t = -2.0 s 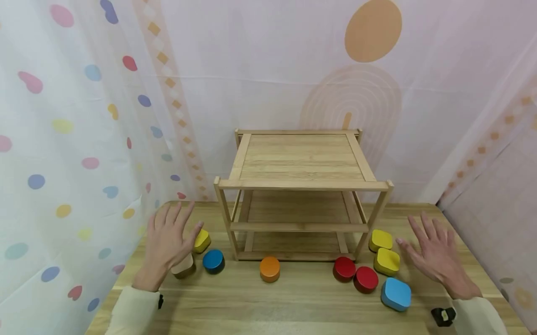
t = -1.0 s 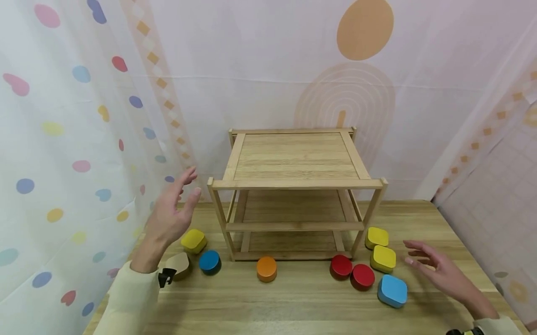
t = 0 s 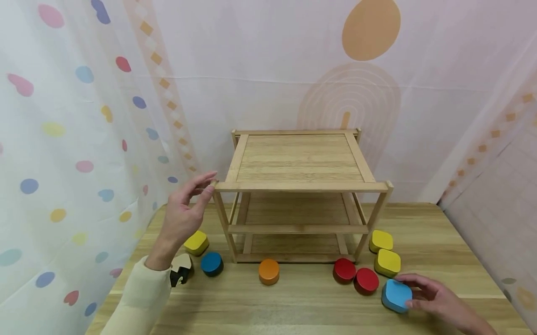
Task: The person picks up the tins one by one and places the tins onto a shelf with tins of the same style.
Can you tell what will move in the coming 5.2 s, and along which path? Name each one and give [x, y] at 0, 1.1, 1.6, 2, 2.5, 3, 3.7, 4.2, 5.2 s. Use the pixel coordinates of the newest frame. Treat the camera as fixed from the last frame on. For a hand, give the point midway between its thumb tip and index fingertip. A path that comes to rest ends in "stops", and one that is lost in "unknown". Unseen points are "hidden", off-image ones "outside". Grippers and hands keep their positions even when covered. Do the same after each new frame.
light blue square tin: [397, 296] [397, 297] [397, 296] [397, 295] [397, 293] [398, 284] [395, 268] [379, 252] [339, 225]
right hand: [386, 286] [382, 290] [381, 290] [380, 289] [381, 286] [382, 278] [381, 262] [364, 246] [325, 224]

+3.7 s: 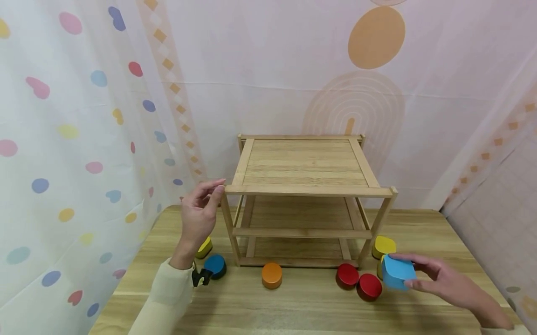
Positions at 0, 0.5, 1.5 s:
light blue square tin: [399, 273] [383, 256] [344, 228]
right hand: [384, 267] [368, 250] [330, 227]

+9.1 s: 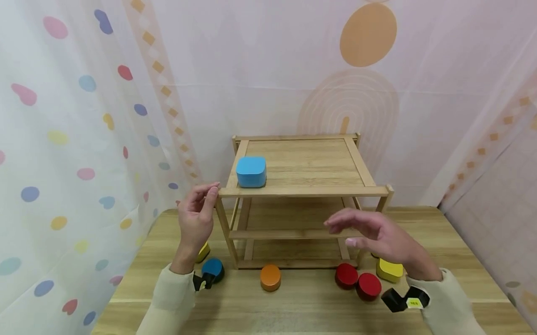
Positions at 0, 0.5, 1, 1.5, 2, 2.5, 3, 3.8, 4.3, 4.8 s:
right hand: [326, 232] [357, 248] [379, 250] [388, 253] [384, 257] [381, 260] [378, 262] stops

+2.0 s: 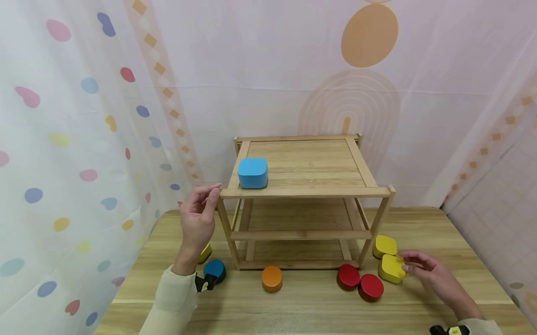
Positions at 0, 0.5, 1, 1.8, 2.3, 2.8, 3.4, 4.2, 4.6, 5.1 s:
yellow square tin: [392, 269] [392, 269] [392, 268] [392, 269] [392, 268] [393, 269] [397, 271] [402, 272] [404, 268] [404, 263]

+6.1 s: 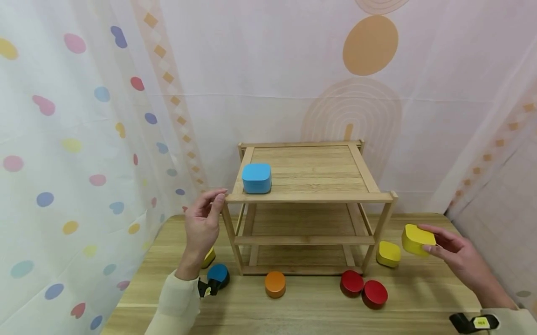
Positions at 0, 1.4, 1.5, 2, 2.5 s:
yellow square tin: [418, 240] [430, 201] [429, 196] [417, 180] [394, 174]
right hand: [406, 234] [419, 197] [419, 193] [407, 176] [383, 170]

